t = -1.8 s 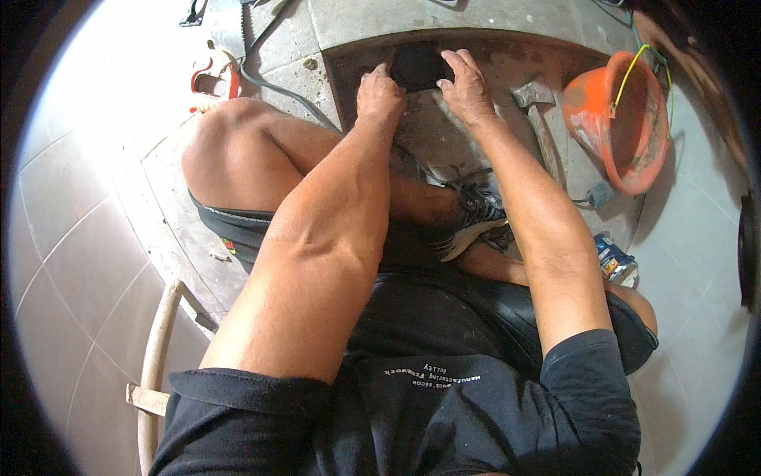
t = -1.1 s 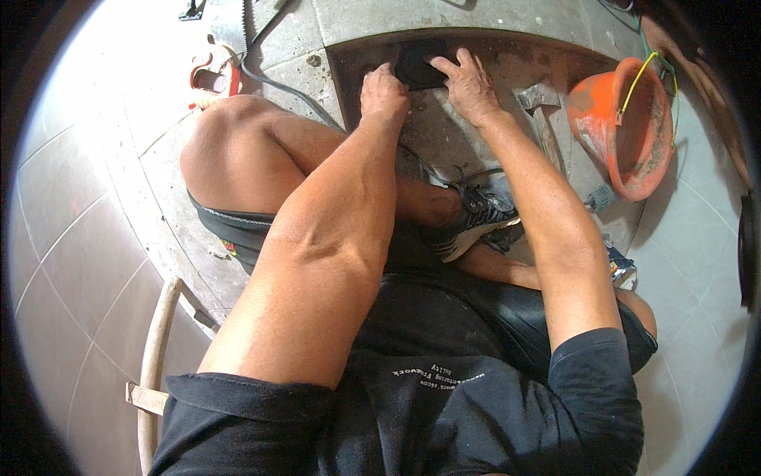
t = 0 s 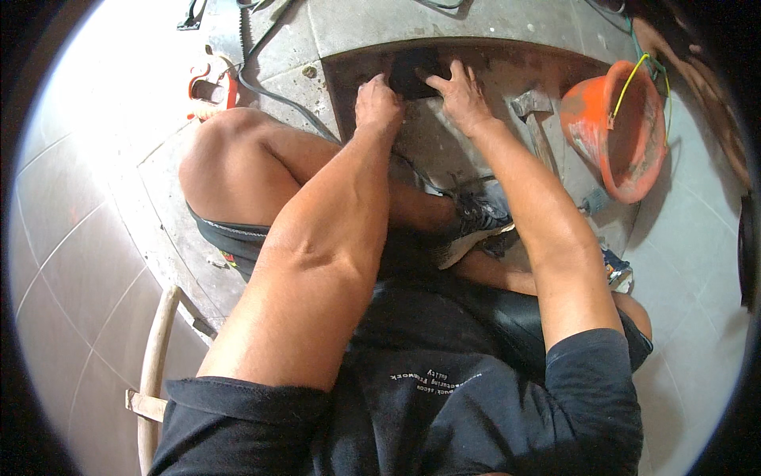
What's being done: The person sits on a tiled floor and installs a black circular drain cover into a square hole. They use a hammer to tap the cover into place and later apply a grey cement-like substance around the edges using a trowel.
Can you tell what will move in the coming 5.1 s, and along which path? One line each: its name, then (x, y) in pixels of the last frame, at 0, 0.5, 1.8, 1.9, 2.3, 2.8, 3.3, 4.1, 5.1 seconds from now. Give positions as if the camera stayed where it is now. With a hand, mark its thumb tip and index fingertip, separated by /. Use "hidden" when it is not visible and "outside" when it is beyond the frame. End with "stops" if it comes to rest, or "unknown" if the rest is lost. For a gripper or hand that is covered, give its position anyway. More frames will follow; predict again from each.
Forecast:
black square floor drain: (415, 74) (414, 73) (413, 72) (414, 72) (414, 72) (413, 69) (409, 71) (265, 22) (145, 109)
left hand: (395, 96)/(384, 80) (395, 96)/(383, 79) (394, 94)/(384, 78) (392, 94)/(383, 78) (392, 95)/(380, 82) (390, 87)/(374, 83) (384, 76)/(368, 78) outside (131, 105)/(145, 96)
right hand: (447, 92)/(428, 78) (446, 90)/(426, 78) (446, 89)/(436, 69) (447, 87)/(439, 67) (439, 98)/(445, 86) (434, 81)/(438, 84) (444, 83)/(445, 82) (497, 178)/(491, 153) (555, 42)/outside

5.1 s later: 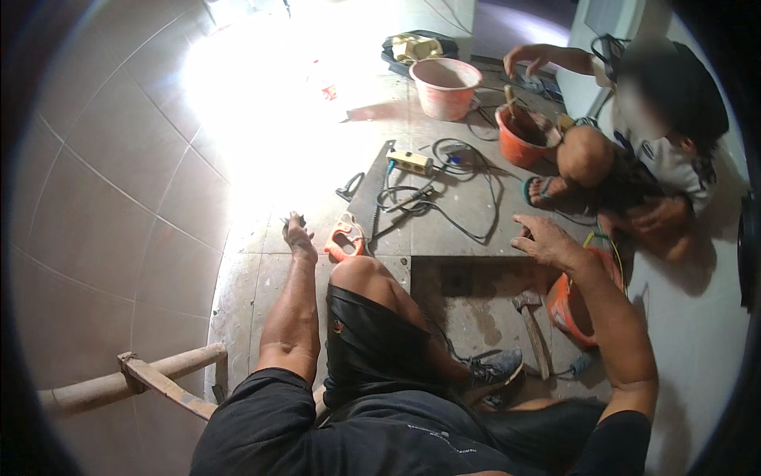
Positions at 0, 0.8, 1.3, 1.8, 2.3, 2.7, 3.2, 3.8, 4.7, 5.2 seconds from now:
black square floor drain: (295, 223) (280, 253) (280, 246) (361, 184) (400, 222) (440, 238) (458, 250) (470, 256) (490, 307) (489, 308)
orange mortar bucket with wire handle: (527, 136) (520, 136) (507, 204) (516, 236) (521, 311) (516, 347) (529, 337) stops
wooden-handled trowel: (518, 117) (511, 130) (503, 226) (513, 255) (512, 342) (505, 376) (521, 374) (526, 372) (525, 364) (527, 361)
left hand: (292, 212)/(297, 215) (287, 245)/(275, 246) (278, 234)/(277, 240) (344, 166)/(365, 169) (396, 200)/(412, 210) (440, 212)/(458, 234) (460, 221)/(476, 245) (481, 234)/(489, 255) (507, 294)/(504, 315) (505, 296)/(504, 315)
right hand: (516, 244)/(517, 219) (549, 157)/(542, 166) (545, 228)/(544, 230) (556, 270)/(556, 270) (564, 340)/(564, 336) (554, 364)/(556, 364) (571, 353)/(571, 341) (529, 381)/(535, 384) (531, 369)/(532, 377) (527, 368)/(530, 375)

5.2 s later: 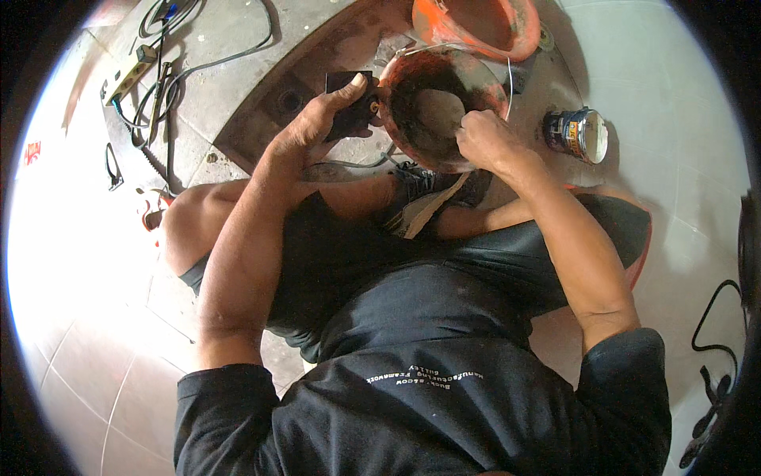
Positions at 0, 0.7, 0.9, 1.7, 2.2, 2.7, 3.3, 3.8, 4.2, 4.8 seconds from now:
black square floor drain: (351, 105) (348, 104) (348, 102) (346, 108) (353, 107) (353, 107) (351, 108) (352, 108) (355, 104) (367, 117)
wooden-handled trowel: (454, 121) (446, 122) (459, 119) (451, 122) (457, 108) (445, 130) (447, 135) (449, 130) (534, 99) (489, 112)
left hand: (357, 75)/(379, 94) (355, 74)/(380, 95) (355, 74)/(379, 94) (357, 79)/(382, 99) (359, 79)/(382, 99) (356, 78)/(381, 98) (357, 78)/(381, 99) (358, 73)/(379, 101) (314, 48)/(394, 79) (338, 59)/(402, 98)
right hand: (460, 129)/(471, 132) (456, 130)/(466, 137) (460, 132)/(473, 138) (465, 128)/(476, 133) (463, 115)/(475, 123) (451, 123)/(468, 135) (450, 135)/(467, 145) (467, 136)/(480, 154) (530, 154)/(526, 146) (506, 155)/(502, 140)

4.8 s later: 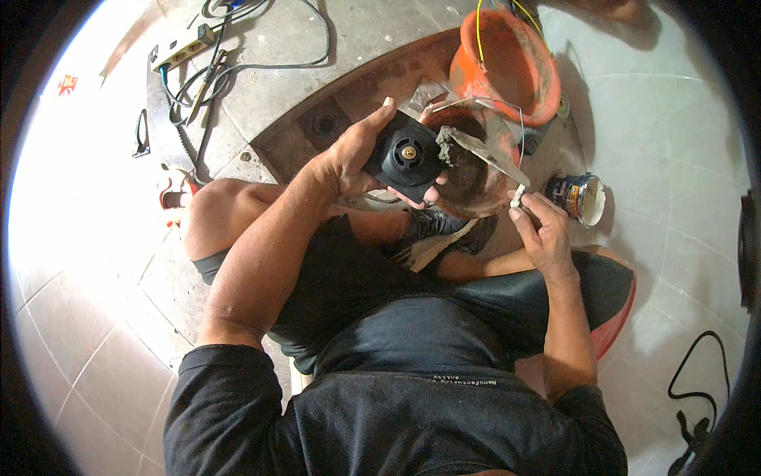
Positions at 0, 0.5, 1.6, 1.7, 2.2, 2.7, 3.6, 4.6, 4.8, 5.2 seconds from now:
black square floor drain: (405, 155) (418, 153) (411, 173) (412, 173) (405, 153) (400, 144) (417, 187) (396, 132) stops
wooden-handled trowel: (509, 170) (502, 185) (493, 174) (493, 180) (517, 175) (510, 189) (487, 189) (469, 152) (465, 161) (483, 180)
left hand: (392, 97)/(438, 145) (399, 100)/(452, 142) (409, 110)/(444, 167) (412, 112)/(446, 171) (391, 98)/(429, 140) (382, 94)/(423, 124) (410, 106)/(451, 174) (355, 86)/(413, 110) (372, 92)/(421, 120) (371, 92)/(417, 109)
right hand: (516, 209)/(515, 196) (511, 209)/(516, 202) (500, 216)/(501, 213) (498, 217)/(500, 214) (518, 201)/(525, 194) (525, 206)/(535, 208) (492, 217)/(491, 203) (474, 171)/(483, 180) (474, 170)/(482, 177) (504, 188)/(501, 205)

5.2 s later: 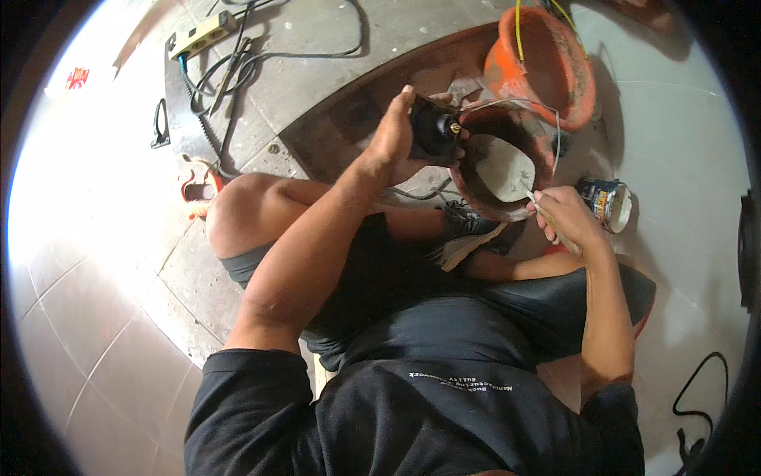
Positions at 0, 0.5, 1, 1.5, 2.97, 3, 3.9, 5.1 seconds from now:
black square floor drain: (435, 130) (451, 173) (468, 160) (447, 121) (437, 90) (439, 92) (416, 85) (354, 29)
wooden-handled trowel: (518, 184) (551, 163) (564, 146) (571, 146) (553, 161) (551, 160) (539, 152) (499, 165)
left hand: (409, 87)/(455, 107) (458, 133)/(482, 157) (465, 125)/(485, 137) (417, 84)/(468, 97) (395, 69)/(442, 73) (397, 70)/(443, 75) (368, 65)/(415, 71) (294, 29)/(360, 12)
right hand: (539, 194)/(534, 211) (555, 211)/(558, 197) (562, 197)/(553, 185) (561, 194)/(556, 185) (533, 206)/(532, 190) (530, 205)/(528, 190) (526, 186)/(529, 170) (507, 189)/(508, 190)

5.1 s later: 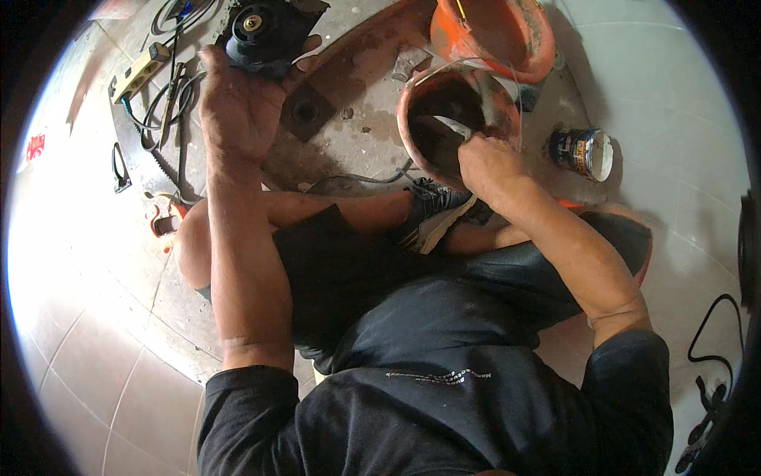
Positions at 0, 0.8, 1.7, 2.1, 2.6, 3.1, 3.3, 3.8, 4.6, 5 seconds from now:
black square floor drain: (268, 30) (380, 94) (391, 84) (392, 82) (381, 84) (368, 84) (356, 69) (368, 79) (371, 76) (382, 80)
wooden-handled trowel: (463, 132) (456, 153) (506, 122) (505, 127) (495, 132) (487, 135) (505, 123) (477, 132) (501, 121) (478, 130)
left hand: (207, 48)/(271, 10) (336, 68)/(391, 72) (346, 65)/(392, 59) (336, 71)/(381, 39) (329, 71)/(374, 36) (321, 73)/(354, 37) (308, 59)/(344, 26) (307, 62)/(354, 43) (314, 61)/(354, 52) (324, 67)/(362, 57)
right hand: (475, 156)/(477, 157) (473, 159)/(491, 170) (512, 172)/(517, 155) (507, 169)/(515, 156) (502, 169)/(501, 154) (505, 163)/(509, 149) (505, 171)/(501, 152) (463, 175)/(460, 154) (485, 176)/(475, 161) (470, 175)/(471, 159)

